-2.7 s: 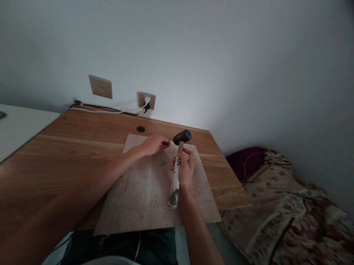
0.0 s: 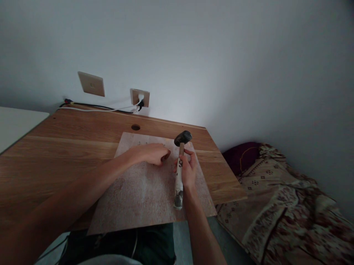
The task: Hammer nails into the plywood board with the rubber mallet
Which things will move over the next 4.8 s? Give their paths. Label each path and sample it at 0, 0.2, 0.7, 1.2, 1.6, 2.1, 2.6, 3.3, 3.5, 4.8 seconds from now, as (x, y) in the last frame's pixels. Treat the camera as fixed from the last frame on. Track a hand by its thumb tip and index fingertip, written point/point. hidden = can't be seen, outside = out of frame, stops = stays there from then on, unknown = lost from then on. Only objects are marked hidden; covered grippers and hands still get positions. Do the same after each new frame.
small metal nail: (165, 158) (169, 146) (171, 143) (172, 141) (172, 141) (171, 140) (170, 140) hidden hidden hidden
left hand: (159, 162)/(161, 162) (165, 151)/(169, 153) (166, 147)/(168, 150) (167, 147)/(170, 150) (170, 148)/(170, 148) (169, 148)/(173, 141) (169, 148)/(173, 140) (162, 153)/(166, 141) (158, 159)/(163, 147) (167, 150)/(167, 155)

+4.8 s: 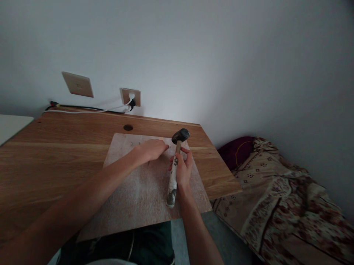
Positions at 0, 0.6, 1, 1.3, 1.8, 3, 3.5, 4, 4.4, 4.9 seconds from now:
rubber mallet with white handle: (176, 160) (177, 160) (183, 160) (184, 161) (180, 162) (178, 163) (187, 160) stops
small metal nail: (167, 148) (168, 149) (171, 141) (171, 141) (171, 139) hidden hidden hidden hidden hidden
small metal nail: (148, 160) (148, 160) (148, 160) (148, 160) (148, 160) (158, 156) (179, 141) stops
left hand: (161, 149)/(161, 153) (158, 155)/(161, 158) (169, 144)/(172, 146) (169, 145)/(172, 146) (170, 146)/(174, 140) (151, 164)/(156, 166) (175, 144)/(178, 146) stops
right hand: (177, 152)/(180, 149) (178, 152)/(181, 149) (182, 153)/(184, 150) (185, 154)/(187, 151) (180, 156)/(182, 152) (178, 157)/(180, 152) (189, 156)/(192, 151) stops

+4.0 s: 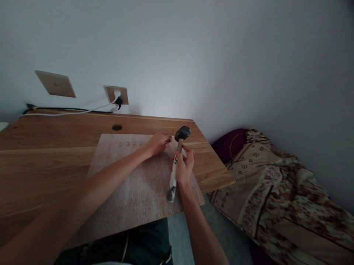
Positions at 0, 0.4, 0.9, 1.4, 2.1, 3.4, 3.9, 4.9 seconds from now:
rubber mallet with white handle: (177, 157) (177, 157) (175, 157) (174, 158) (170, 160) (170, 159) (169, 173) (164, 118)
plywood board: (134, 177) (134, 177) (134, 177) (134, 177) (134, 177) (134, 177) (134, 177) (165, 173)
left hand: (169, 143)/(171, 144) (168, 143)/(171, 144) (169, 143)/(171, 143) (169, 145)/(172, 144) (168, 145)/(172, 138) (169, 145)/(172, 138) (161, 142)/(166, 138) (138, 185)/(139, 173)
right hand: (178, 151)/(181, 147) (177, 151)/(180, 147) (177, 152)/(180, 147) (176, 152)/(179, 148) (172, 154)/(174, 149) (173, 153)/(175, 149) (173, 156)/(178, 150) (192, 179)/(192, 172)

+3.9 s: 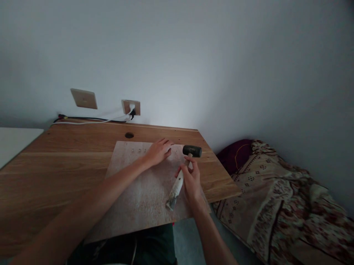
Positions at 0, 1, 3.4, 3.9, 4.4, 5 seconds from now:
rubber mallet with white handle: (181, 175) (155, 181) stops
plywood board: (146, 183) (172, 179) (193, 174) (177, 170) (145, 177) (144, 178)
left hand: (169, 150)/(173, 146) (148, 188)/(149, 178) (160, 202)/(170, 183) (139, 197)/(148, 185) (91, 196)/(103, 189) (122, 148)/(128, 147)
right hand: (181, 163)/(185, 158) (198, 187)/(198, 180) (228, 184)/(224, 179) unknown

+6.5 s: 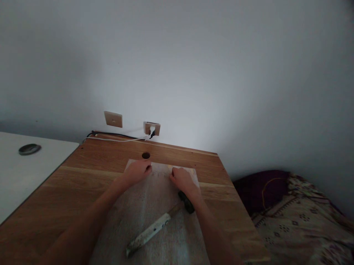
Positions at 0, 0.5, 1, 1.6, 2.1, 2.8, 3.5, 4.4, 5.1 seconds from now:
handful of small metal nails: hidden hidden hidden (139, 171) (148, 186) (149, 187) (144, 182) (158, 188) (158, 195)
left hand: (150, 167)/(148, 171) (153, 173)/(152, 174) (154, 168)/(152, 173) (142, 163)/(142, 165) (150, 175)/(151, 173) (151, 178)/(153, 175) (148, 174)/(149, 174) (159, 175)/(165, 180) (112, 222)/(112, 210)
right hand: (171, 174)/(175, 175) (171, 166)/(174, 173) (175, 162)/(175, 169) (160, 172)/(159, 174) (147, 179)/(144, 177) (169, 177)/(167, 173) (195, 201)/(193, 200) (200, 206)/(197, 203) (199, 218)/(201, 210)

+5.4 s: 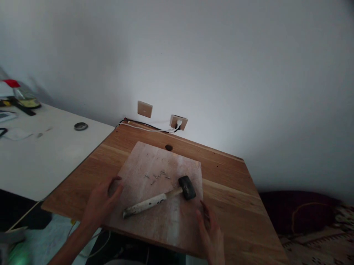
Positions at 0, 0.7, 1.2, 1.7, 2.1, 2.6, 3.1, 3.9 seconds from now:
rubber mallet with white handle: (163, 197) (163, 197) (163, 197) (183, 210) (203, 228) (212, 218) (210, 218) (213, 204)
plywood board: (159, 188) (117, 174) (161, 189) (177, 200) stops
small metal nail: hidden hidden hidden hidden hidden (181, 181) (200, 171) (202, 168)
left hand: (121, 183)/(120, 179) (81, 167)/(75, 168) (122, 187)/(122, 183) (155, 190)/(163, 187) (164, 187)/(171, 189) (180, 183)/(184, 184) (198, 173)/(203, 174) (198, 174)/(205, 168)
right hand: (200, 210)/(200, 203) (157, 197)/(158, 185) (204, 203)/(202, 199) (191, 208)/(188, 201) (206, 211)/(204, 215) (213, 202)/(215, 196) (211, 201)/(208, 198) (213, 183)/(210, 189)

